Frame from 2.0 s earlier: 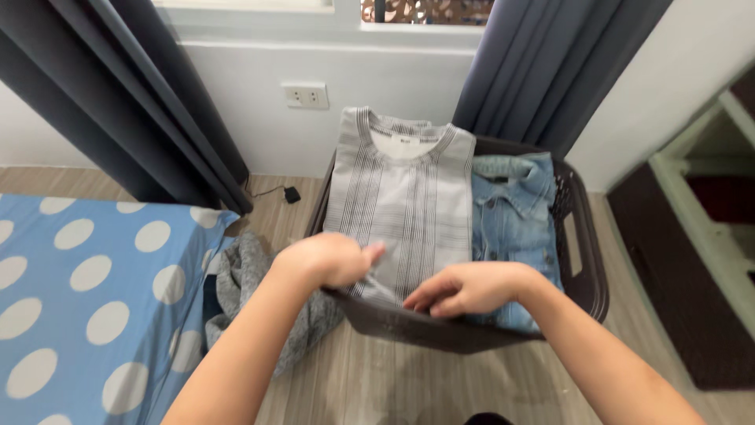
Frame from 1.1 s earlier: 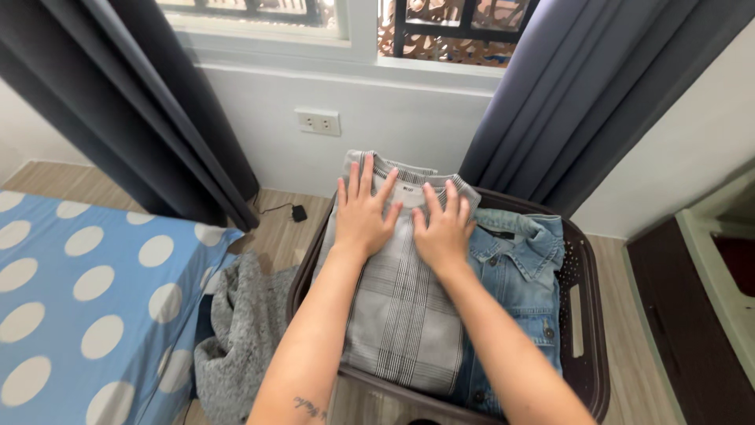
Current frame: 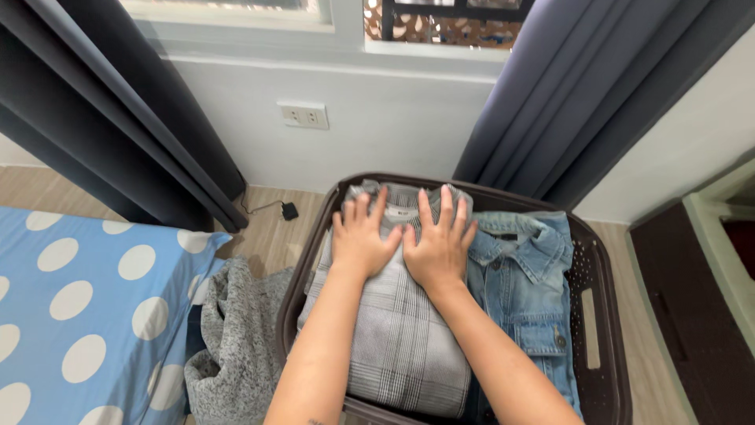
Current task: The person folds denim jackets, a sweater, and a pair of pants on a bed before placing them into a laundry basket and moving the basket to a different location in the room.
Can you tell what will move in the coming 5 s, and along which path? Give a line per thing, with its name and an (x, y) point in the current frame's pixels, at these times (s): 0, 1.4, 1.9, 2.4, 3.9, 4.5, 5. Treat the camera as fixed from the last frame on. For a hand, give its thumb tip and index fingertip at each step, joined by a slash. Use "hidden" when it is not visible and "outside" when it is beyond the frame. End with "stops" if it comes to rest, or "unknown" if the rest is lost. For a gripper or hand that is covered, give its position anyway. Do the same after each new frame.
folded grey plaid shirt: (395, 295) (371, 291) (371, 291) (371, 291) (371, 291) hidden hidden
grey speckled hooded sweater: (236, 340) (236, 340) (236, 340) (227, 384) outside outside outside
left hand: (398, 233)/(382, 191) (218, 380)/(231, 359) outside outside outside outside outside
right hand: (408, 231)/(423, 195) (239, 367)/(250, 359) outside outside/(216, 420) outside outside outside

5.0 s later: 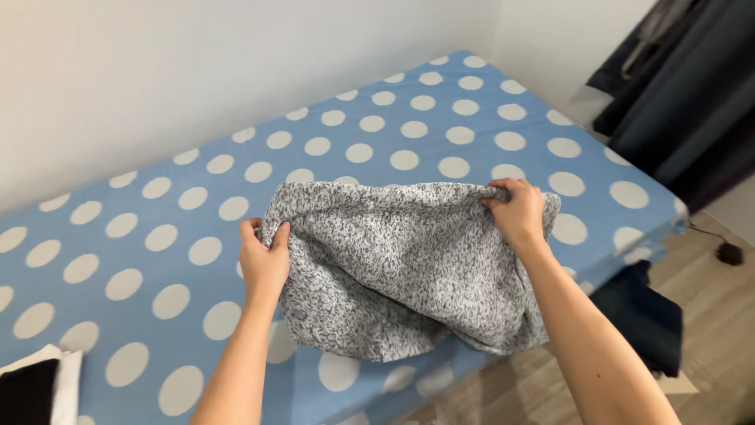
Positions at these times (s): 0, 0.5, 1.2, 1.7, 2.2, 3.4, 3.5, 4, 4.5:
grey speckled hooded sweater: (407, 262) (396, 267) (387, 262) (380, 263) (380, 260) (370, 251) stops
left hand: (286, 226)/(262, 224) (297, 242)/(273, 223) (398, 358)/(362, 292) (371, 301)/(363, 310) (359, 323)/(350, 338) (343, 301)/(319, 269) (333, 306)/(329, 289) (305, 262)/(301, 254) (339, 334)/(328, 287)
right hand: (486, 201)/(493, 185) (453, 184)/(446, 157) (464, 238)/(460, 232) (475, 249)/(465, 233) (500, 240)/(486, 223) (511, 217)/(501, 207) (514, 215)/(506, 209) (516, 223)/(508, 223) (515, 235)/(507, 230)

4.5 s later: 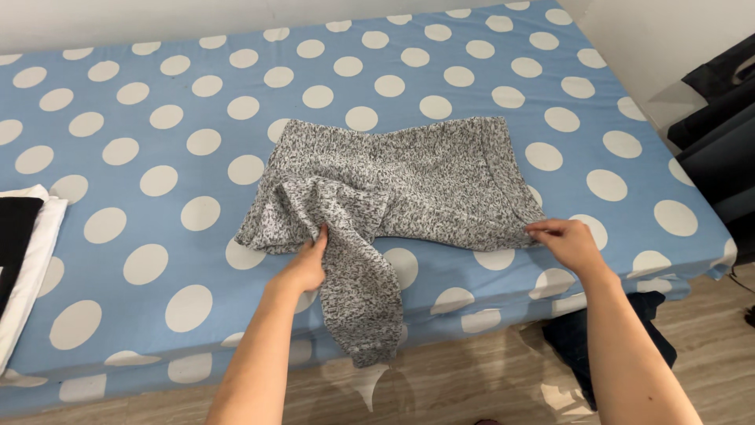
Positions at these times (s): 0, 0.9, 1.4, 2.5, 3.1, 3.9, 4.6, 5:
grey speckled hooded sweater: (383, 198) (380, 207) (373, 203) (379, 202) (375, 215) (378, 210) (360, 193) (348, 63)
left hand: (320, 273)/(323, 223) (274, 221)/(291, 215) (226, 144)/(247, 146) (259, 237)/(258, 248) (234, 253)/(232, 255) (225, 210)/(236, 206) (221, 164)/(224, 166) (175, 52)/(196, 37)
right hand: (538, 233)/(532, 224) (561, 254)/(549, 245) (552, 181)/(544, 177) (533, 213)/(532, 211) (539, 233)/(551, 238) (529, 229)/(531, 227) (473, 210)/(473, 201) (509, 101)/(517, 86)

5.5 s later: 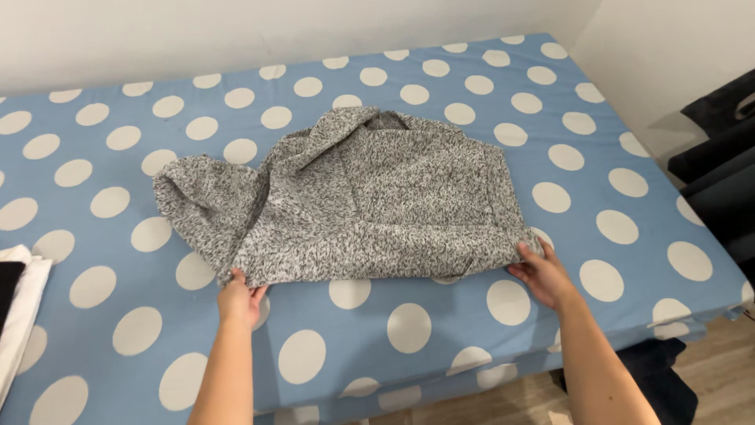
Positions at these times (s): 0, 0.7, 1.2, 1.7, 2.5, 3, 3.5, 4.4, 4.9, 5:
grey speckled hooded sweater: (360, 201) (367, 246) (363, 247) (364, 236) (362, 237) (363, 242) (369, 242) (370, 230) stops
left hand: (235, 268)/(242, 266) (256, 335)/(261, 338) (274, 265)/(266, 281) (260, 253)/(251, 256) (247, 287)/(239, 282) (256, 293)/(244, 285) (383, 294)/(385, 275) (361, 276)/(360, 264) (303, 249)/(292, 237) (297, 246)/(286, 238)
right hand: (524, 246)/(532, 237) (551, 298)/(565, 309) (557, 297)/(552, 281) (545, 266)/(550, 274) (563, 258)/(570, 261) (557, 269)/(570, 260) (473, 289)/(485, 257) (464, 277)/(469, 259) (395, 225)/(388, 213) (382, 213)/(377, 199)

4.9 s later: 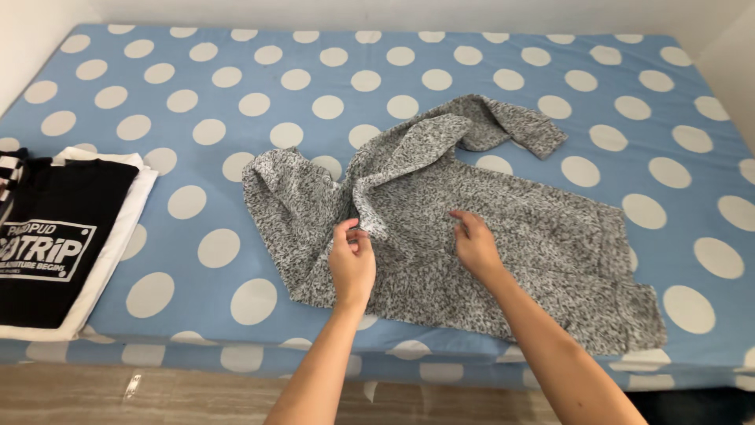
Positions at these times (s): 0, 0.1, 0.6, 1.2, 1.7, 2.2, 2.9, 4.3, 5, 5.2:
left hand: (366, 235)/(357, 221) (360, 231)/(350, 220) (341, 225)/(369, 255) (332, 227)/(376, 265) (348, 258)/(355, 260) (352, 275)/(354, 275) (348, 258)/(344, 263) (320, 264)/(311, 244) (311, 262)/(315, 250) (305, 263)/(319, 257)
right hand: (458, 227)/(452, 214) (446, 213)/(443, 197) (423, 187)/(423, 156) (538, 186)/(549, 185) (545, 309)/(580, 284) (566, 324)/(591, 311) (569, 326)/(601, 312) (402, 293)/(405, 271) (424, 301)/(407, 284) (438, 305)/(413, 288)

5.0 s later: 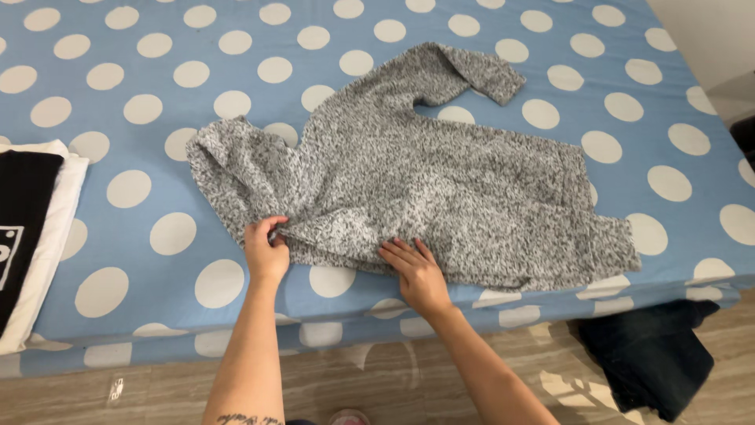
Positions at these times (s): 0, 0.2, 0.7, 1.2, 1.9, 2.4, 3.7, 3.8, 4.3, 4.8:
left hand: (280, 240)/(282, 227) (274, 242)/(288, 234) (345, 220)/(351, 204) (386, 247)/(374, 213) (394, 248)/(375, 211) (390, 251)/(372, 216) (318, 277)/(339, 240) (317, 270)/(335, 242) (343, 270)/(356, 249) (353, 208)/(353, 202)
right hand: (401, 264)/(382, 250) (415, 267)/(388, 253) (388, 280)/(382, 264) (413, 181)/(428, 155) (414, 189)/(419, 173) (405, 232)/(417, 202) (571, 252)/(598, 259) (570, 256)/(584, 260) (612, 254)/(641, 242) (593, 221)/(605, 195)

